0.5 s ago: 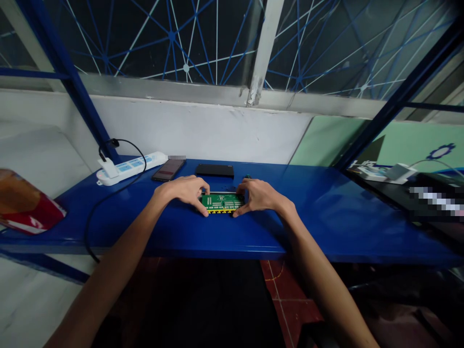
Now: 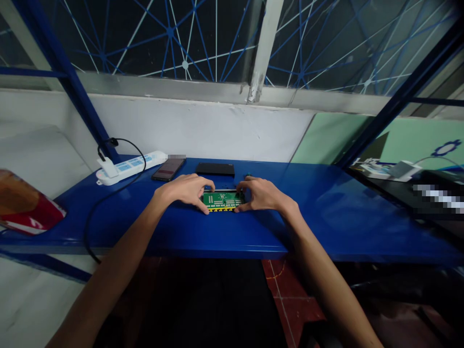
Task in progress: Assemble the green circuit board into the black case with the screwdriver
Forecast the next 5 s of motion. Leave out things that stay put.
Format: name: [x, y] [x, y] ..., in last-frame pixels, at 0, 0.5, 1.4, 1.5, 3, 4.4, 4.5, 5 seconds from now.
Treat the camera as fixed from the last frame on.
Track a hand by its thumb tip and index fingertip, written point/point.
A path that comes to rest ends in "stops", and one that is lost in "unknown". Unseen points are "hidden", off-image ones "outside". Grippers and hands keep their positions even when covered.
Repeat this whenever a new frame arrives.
green and black screwdriver: [257, 193] [257, 193] [255, 172] [255, 171] [256, 169] [241, 124] [242, 129] [243, 146]
left hand: [208, 215]/[212, 193] [210, 185]/[209, 184] [211, 192]/[214, 191] [211, 192]/[213, 191] [212, 193]/[215, 192] [204, 183]/[206, 182] [204, 184]/[206, 183] [206, 186]/[208, 185]
right hand: [236, 210]/[238, 193] [245, 176]/[252, 176] [248, 183]/[248, 179] [248, 183]/[248, 179] [249, 184]/[248, 182] [233, 161]/[240, 159] [233, 162]/[241, 160] [231, 165]/[239, 163]

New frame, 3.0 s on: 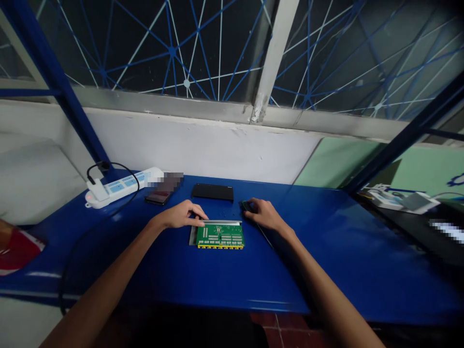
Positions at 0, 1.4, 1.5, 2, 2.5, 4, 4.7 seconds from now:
green and black screwdriver: [253, 215] [230, 197] [229, 199] [227, 202] [227, 201] [234, 196] [231, 202]
left hand: [205, 226]/[209, 223] [198, 211]/[201, 208] [198, 213]/[201, 209] [200, 214]/[203, 211] [200, 213]/[203, 210] [203, 211]/[205, 207] [223, 235]/[224, 233]
right hand: [247, 212]/[246, 209] [229, 195]/[238, 191] [229, 196]/[239, 192] [228, 199]/[237, 194] [226, 199]/[236, 195] [238, 190]/[244, 185] [226, 203]/[233, 184]

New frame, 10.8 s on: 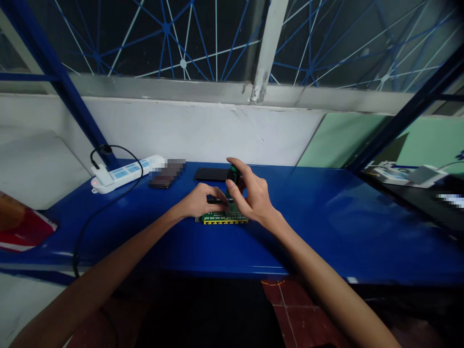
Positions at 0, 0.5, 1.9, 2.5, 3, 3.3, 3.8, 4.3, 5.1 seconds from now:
green and black screwdriver: [232, 178] [232, 177] [222, 178] [222, 178] [228, 172] [229, 171] [236, 168] [256, 170] [251, 172]
left hand: [229, 210]/[230, 206] [229, 211]/[231, 207] [201, 188]/[205, 186] [201, 188]/[207, 187] [205, 186]/[206, 186] [205, 184]/[205, 184] [217, 189]/[215, 187] [228, 222]/[231, 200] [227, 230]/[233, 204]
right hand: [231, 183]/[228, 161] [232, 183]/[229, 160] [227, 179]/[231, 170] [226, 180]/[230, 171] [235, 171]/[240, 163] [235, 170]/[241, 162] [244, 164]/[249, 153] [258, 163]/[263, 146] [251, 169]/[253, 152]

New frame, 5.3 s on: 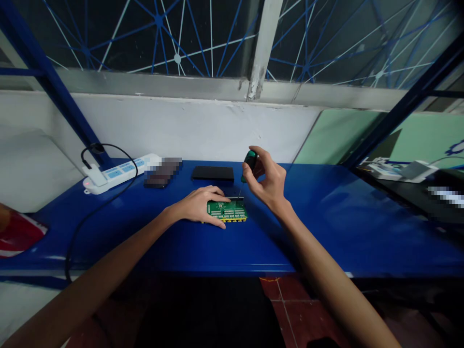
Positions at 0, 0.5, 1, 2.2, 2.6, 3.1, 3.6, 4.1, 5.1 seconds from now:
left hand: [225, 229]/[231, 202] [225, 228]/[231, 202] [225, 228]/[230, 203] [226, 227]/[233, 195] [221, 211]/[225, 188] [200, 174]/[208, 171] [206, 198]/[206, 198] [205, 208]/[206, 207] [206, 212]/[206, 210]

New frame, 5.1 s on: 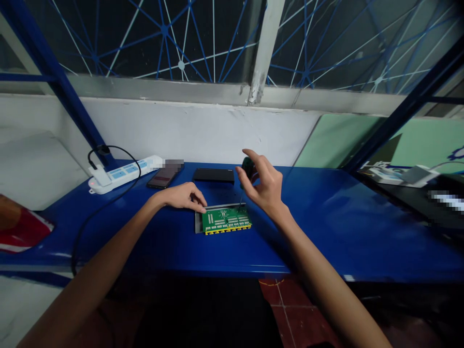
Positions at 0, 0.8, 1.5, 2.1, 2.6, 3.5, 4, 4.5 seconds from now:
right hand: [242, 170]/[242, 153] [236, 175]/[238, 157] [233, 175]/[236, 157] [240, 170]/[242, 155] [245, 169]/[242, 153] stops

